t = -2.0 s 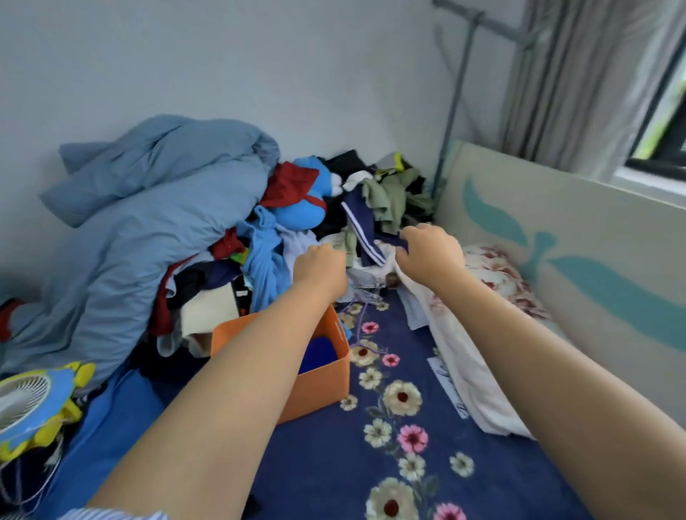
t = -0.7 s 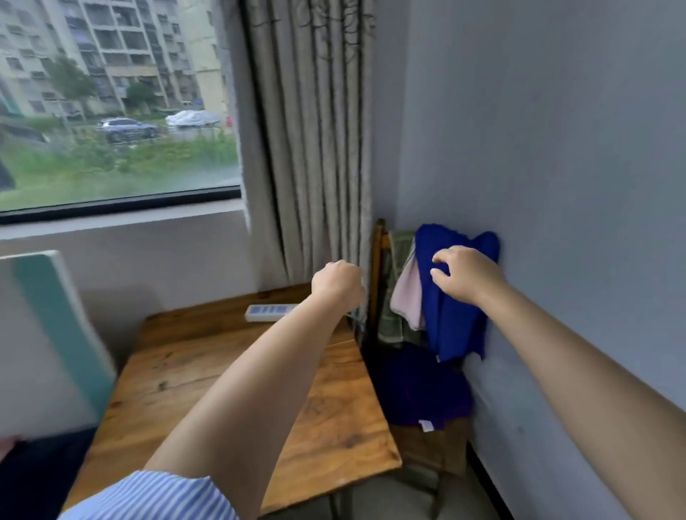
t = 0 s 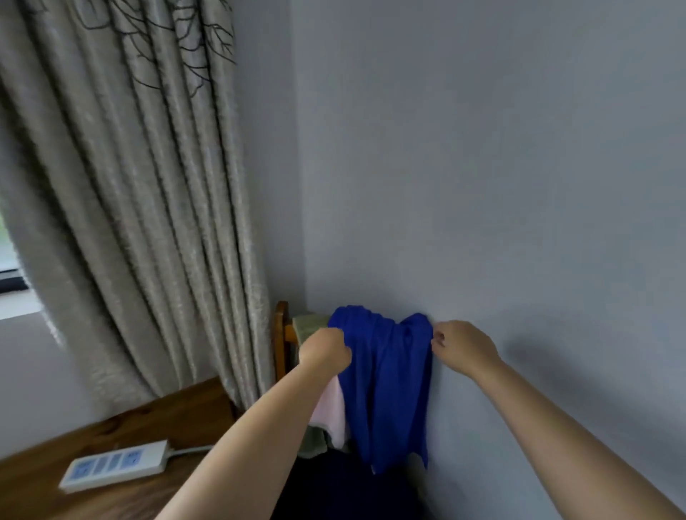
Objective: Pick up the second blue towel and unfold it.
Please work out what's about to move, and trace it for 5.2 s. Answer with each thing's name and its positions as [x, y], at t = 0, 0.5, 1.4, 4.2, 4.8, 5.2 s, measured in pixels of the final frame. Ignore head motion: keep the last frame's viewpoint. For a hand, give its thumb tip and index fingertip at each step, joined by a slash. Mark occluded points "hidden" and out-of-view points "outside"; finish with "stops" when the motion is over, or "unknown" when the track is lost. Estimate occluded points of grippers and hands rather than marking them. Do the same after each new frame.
blue towel: [384, 384] [378, 381] [395, 329] outside outside outside
left hand: [339, 344]/[336, 357] [344, 319]/[331, 326] [360, 240]/[362, 244] outside outside outside
right hand: [438, 337]/[446, 350] [417, 317]/[408, 321] [439, 236]/[435, 244] outside outside outside

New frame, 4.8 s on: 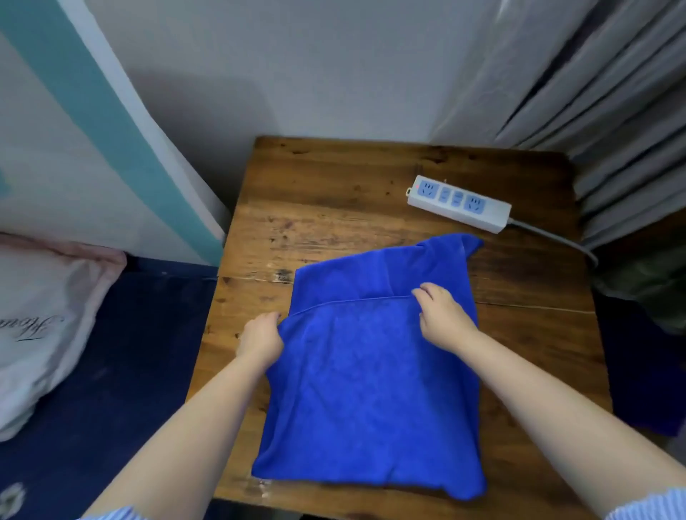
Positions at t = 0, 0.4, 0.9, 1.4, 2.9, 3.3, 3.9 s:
blue towel: [373, 370] [376, 362] [383, 346] [378, 341] [368, 368] [367, 364] [356, 363]
left hand: [268, 330]/[276, 310] [285, 337]/[283, 341] [328, 255]/[324, 263] [320, 254]/[309, 269] [321, 336]/[314, 333] [301, 310]/[294, 318] [231, 255]/[219, 262]
right hand: [428, 312]/[416, 289] [450, 305]/[447, 308] [452, 249]/[451, 249] [484, 278]/[476, 278] [468, 340]/[463, 339] [492, 320]/[485, 310] [514, 277]/[508, 277]

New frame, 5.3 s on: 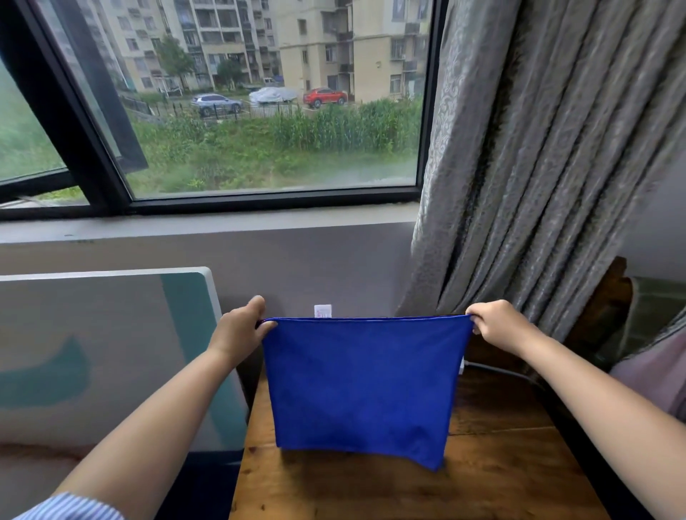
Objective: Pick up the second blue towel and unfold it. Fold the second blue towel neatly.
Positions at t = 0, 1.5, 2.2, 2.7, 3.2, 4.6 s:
blue towel: [362, 386] [341, 304] [346, 459] [351, 518] outside outside
left hand: [271, 320]/[259, 321] [239, 258]/[237, 260] outside outside outside [273, 475]/[279, 464]
right hand: [475, 316]/[470, 323] [446, 253]/[443, 256] outside outside outside [447, 465]/[441, 468]

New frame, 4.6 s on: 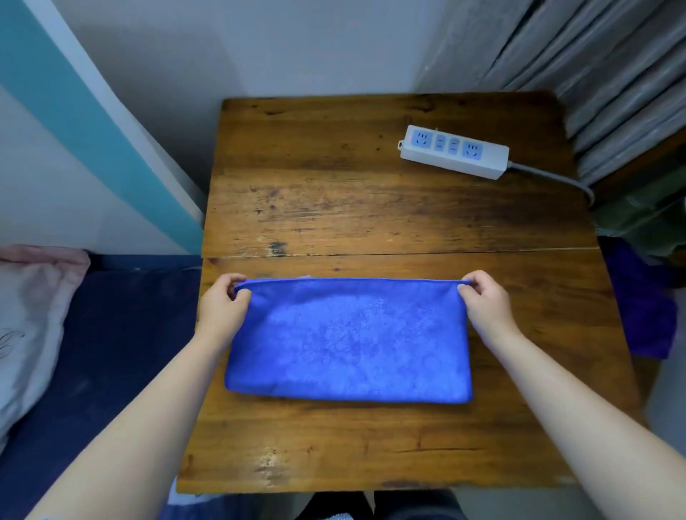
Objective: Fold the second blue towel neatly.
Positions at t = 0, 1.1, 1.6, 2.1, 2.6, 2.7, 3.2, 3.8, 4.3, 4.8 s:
blue towel: [352, 339] [351, 338] [353, 345] [345, 336] [349, 336] [349, 335] [347, 336] [364, 334] [420, 315] [393, 336]
left hand: [242, 290]/[248, 279] [234, 287]/[245, 288] [235, 292]/[241, 288] [304, 312]/[306, 303] [275, 323]/[260, 295] [269, 325]/[250, 299] [288, 359]/[274, 342] [414, 280]/[418, 267] [450, 242]/[452, 236] [386, 275]/[380, 273]
right hand: [464, 287]/[457, 290] [460, 278]/[456, 283] [464, 282]/[463, 284] [367, 318]/[362, 298] [399, 315]/[413, 288] [398, 317]/[415, 287] [424, 377]/[431, 352] [451, 371]/[458, 373] [528, 299]/[537, 281] [425, 387]/[418, 370]

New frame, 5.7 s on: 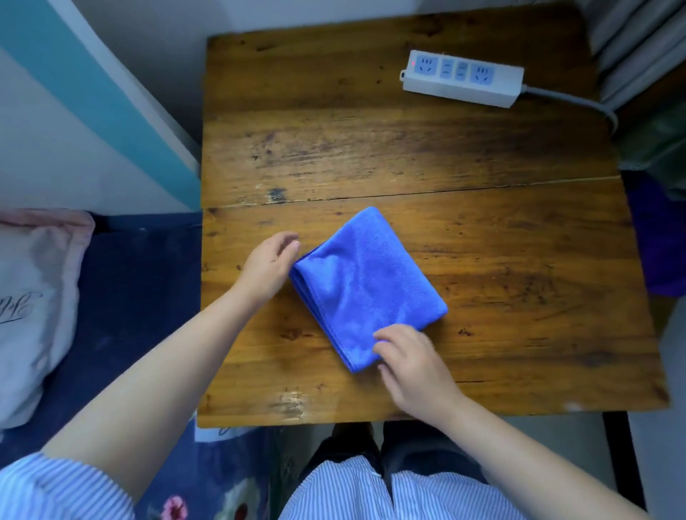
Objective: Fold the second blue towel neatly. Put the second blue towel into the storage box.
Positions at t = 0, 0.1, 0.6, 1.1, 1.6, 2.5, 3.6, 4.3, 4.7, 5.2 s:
blue towel: [367, 289] [367, 289] [366, 292] [361, 291] [360, 286] [331, 336] outside outside outside outside
left hand: [295, 247]/[299, 237] [318, 257]/[308, 237] [332, 284]/[307, 278] [347, 309]/[319, 286] [388, 345]/[372, 335] [325, 409]/[312, 382] outside outside outside outside
right hand: [386, 362]/[377, 349] [426, 342]/[410, 314] [442, 326]/[414, 300] [357, 255]/[350, 221] [437, 334]/[427, 316] [395, 326]/[370, 317] outside outside outside outside

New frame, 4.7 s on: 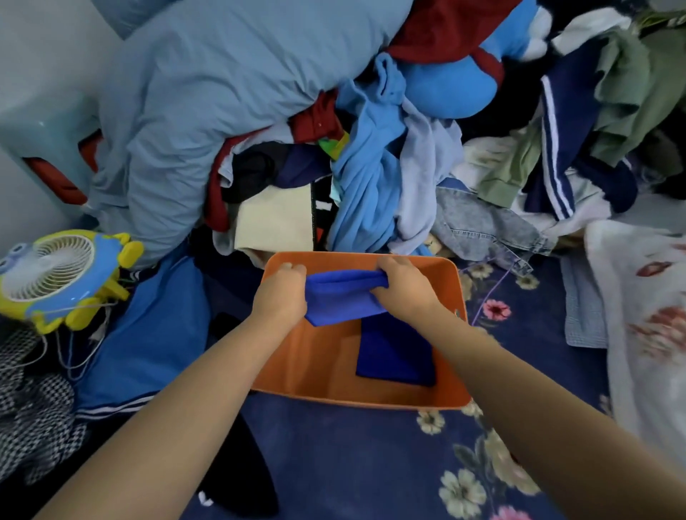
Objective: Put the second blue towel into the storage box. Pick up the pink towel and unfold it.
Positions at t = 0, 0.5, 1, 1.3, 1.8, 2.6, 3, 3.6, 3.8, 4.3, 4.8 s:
blue towel: [344, 296] [332, 298] [327, 340] [328, 340] [327, 334] [361, 376] [361, 376] hidden hidden hidden hidden
left hand: [289, 290]/[293, 280] [293, 289]/[300, 278] [295, 367]/[297, 364] [307, 366]/[316, 349] [307, 355]/[309, 343] [532, 363]/[506, 336] unknown
right hand: [377, 284]/[375, 282] [354, 315]/[352, 305] [346, 371]/[343, 365] [341, 358]/[343, 332] [343, 344]/[342, 323] [644, 384]/[609, 327] unknown

